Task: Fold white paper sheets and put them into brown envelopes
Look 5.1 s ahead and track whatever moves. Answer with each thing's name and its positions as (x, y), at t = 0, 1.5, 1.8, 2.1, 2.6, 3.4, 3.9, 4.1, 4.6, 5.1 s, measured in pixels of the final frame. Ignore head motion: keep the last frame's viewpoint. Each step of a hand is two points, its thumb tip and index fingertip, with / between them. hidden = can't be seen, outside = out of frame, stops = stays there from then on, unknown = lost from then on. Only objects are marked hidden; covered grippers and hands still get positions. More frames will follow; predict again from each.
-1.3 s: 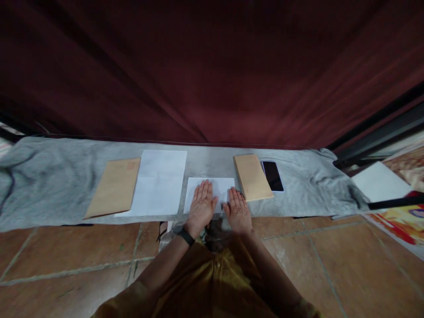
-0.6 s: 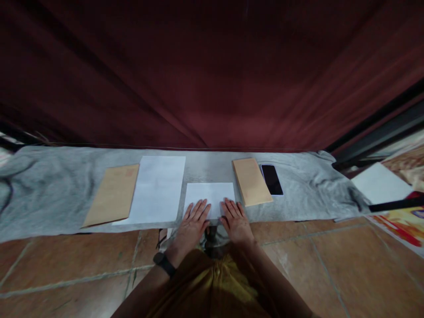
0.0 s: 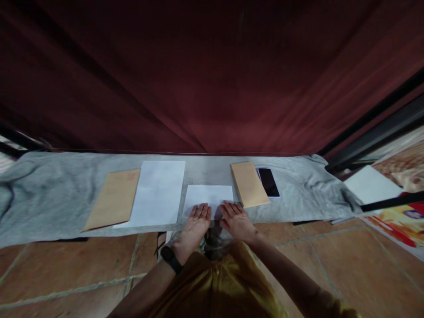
left hand: (201, 221)/(214, 210) (194, 200)/(194, 188) (192, 200)/(194, 190) (208, 217)/(207, 203) (211, 223)/(211, 209) (215, 228)/(216, 214) (207, 230)/(208, 211) (203, 233)/(199, 213) (206, 227)/(207, 209) (206, 226)/(212, 208)
right hand: (222, 220)/(220, 208) (199, 221)/(196, 211) (215, 211)/(209, 203) (214, 208)/(208, 199) (198, 199)/(191, 192) (201, 191)/(199, 182) (216, 210)/(217, 195) (219, 212)/(219, 197) (222, 221)/(219, 205) (222, 225)/(218, 209)

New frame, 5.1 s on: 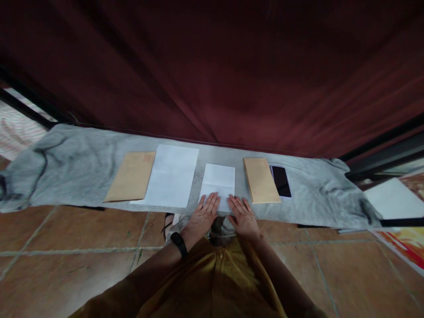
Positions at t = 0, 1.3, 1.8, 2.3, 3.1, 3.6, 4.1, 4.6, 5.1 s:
left hand: (213, 214)/(221, 199) (205, 209)/(214, 200) (205, 213)/(215, 204) (196, 205)/(210, 195) (203, 192)/(204, 189) (203, 189)/(203, 184) (204, 188)/(204, 181) (222, 198)/(223, 187) (216, 198)/(219, 186)
right hand: (230, 216)/(227, 200) (226, 213)/(226, 199) (229, 211)/(222, 202) (233, 216)/(224, 206) (236, 197)/(233, 194) (235, 192)/(237, 185) (234, 192)/(236, 184) (234, 192)/(233, 186) (221, 188)/(220, 180)

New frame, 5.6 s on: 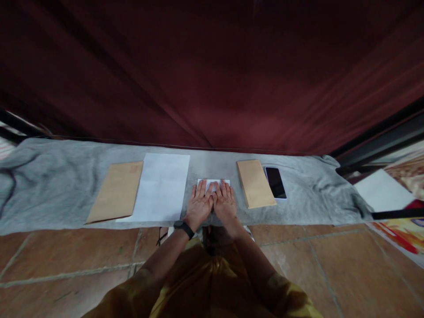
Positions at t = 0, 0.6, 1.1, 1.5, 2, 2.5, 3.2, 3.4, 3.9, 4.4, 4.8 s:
folded white paper sheet: (214, 191) (213, 191) (214, 191) (213, 192) (214, 191) (213, 192) (216, 181) (212, 188) (213, 193) stops
left hand: (210, 198)/(212, 185) (205, 196)/(200, 184) (204, 197)/(200, 184) (204, 197)/(200, 184) (204, 197)/(199, 184) (214, 205)/(221, 196) (208, 187)/(208, 189) (207, 196)/(202, 202) (214, 209)/(216, 201) (210, 206)/(211, 194) (211, 199)/(213, 185)
right hand: (215, 195)/(215, 184) (222, 196)/(227, 184) (208, 193)/(210, 183) (210, 193)/(210, 182) (225, 197)/(229, 186) (230, 201)/(230, 191) (236, 196)/(227, 190) (230, 196)/(225, 192) (228, 196)/(227, 187) (214, 199)/(212, 188) (215, 193)/(213, 184)

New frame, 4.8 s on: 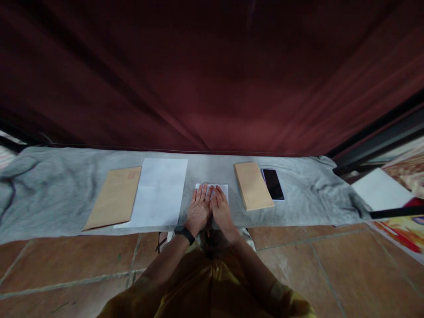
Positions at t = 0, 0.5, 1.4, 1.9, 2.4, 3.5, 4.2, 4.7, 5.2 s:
left hand: (209, 202)/(212, 188) (209, 200)/(209, 187) (217, 212)/(217, 197) (215, 222)/(211, 203) (211, 225)/(210, 206) (211, 225)/(211, 206) (209, 226)/(209, 208) (208, 221)/(205, 203) (211, 223)/(207, 206)
right hand: (213, 196)/(211, 187) (213, 198)/(214, 185) (223, 199)/(224, 187) (222, 199)/(225, 186) (222, 199)/(225, 187) (219, 195)/(220, 184) (224, 191)/(222, 185) (226, 192)/(224, 195) (226, 202)/(224, 194)

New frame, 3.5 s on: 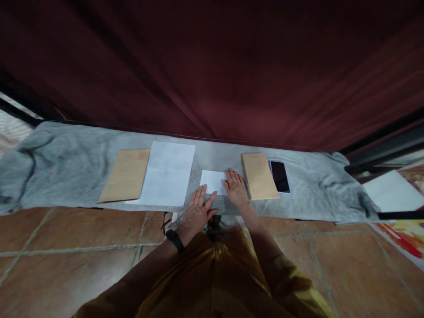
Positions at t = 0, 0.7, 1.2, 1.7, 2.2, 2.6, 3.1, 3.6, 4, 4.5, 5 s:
left hand: (215, 210)/(216, 192) (213, 210)/(214, 194) (212, 206)/(210, 189) (215, 208)/(212, 192) (211, 209)/(211, 193) (214, 209)/(213, 193) (215, 210)/(214, 194) (220, 212)/(217, 198) (220, 211)/(218, 195) (219, 211)/(219, 195) (211, 202)/(213, 189)
right hand: (224, 182)/(226, 172) (229, 179)/(227, 174) (232, 180)/(229, 183) (231, 190)/(230, 182) (207, 193)/(205, 184) (216, 192)/(217, 180) (224, 192)/(227, 179) (207, 188)/(205, 178) (210, 178)/(209, 168) (215, 170)/(212, 165) (226, 169)/(224, 170)

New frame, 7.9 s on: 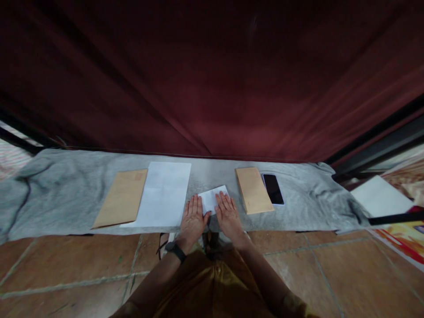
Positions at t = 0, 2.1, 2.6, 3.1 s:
brown envelope with red stamp box: (123, 197) hidden (168, 204) (173, 204)
right hand: (217, 209)/(216, 197) (216, 205)/(216, 193) (212, 202)/(210, 195) (197, 206)/(195, 205)

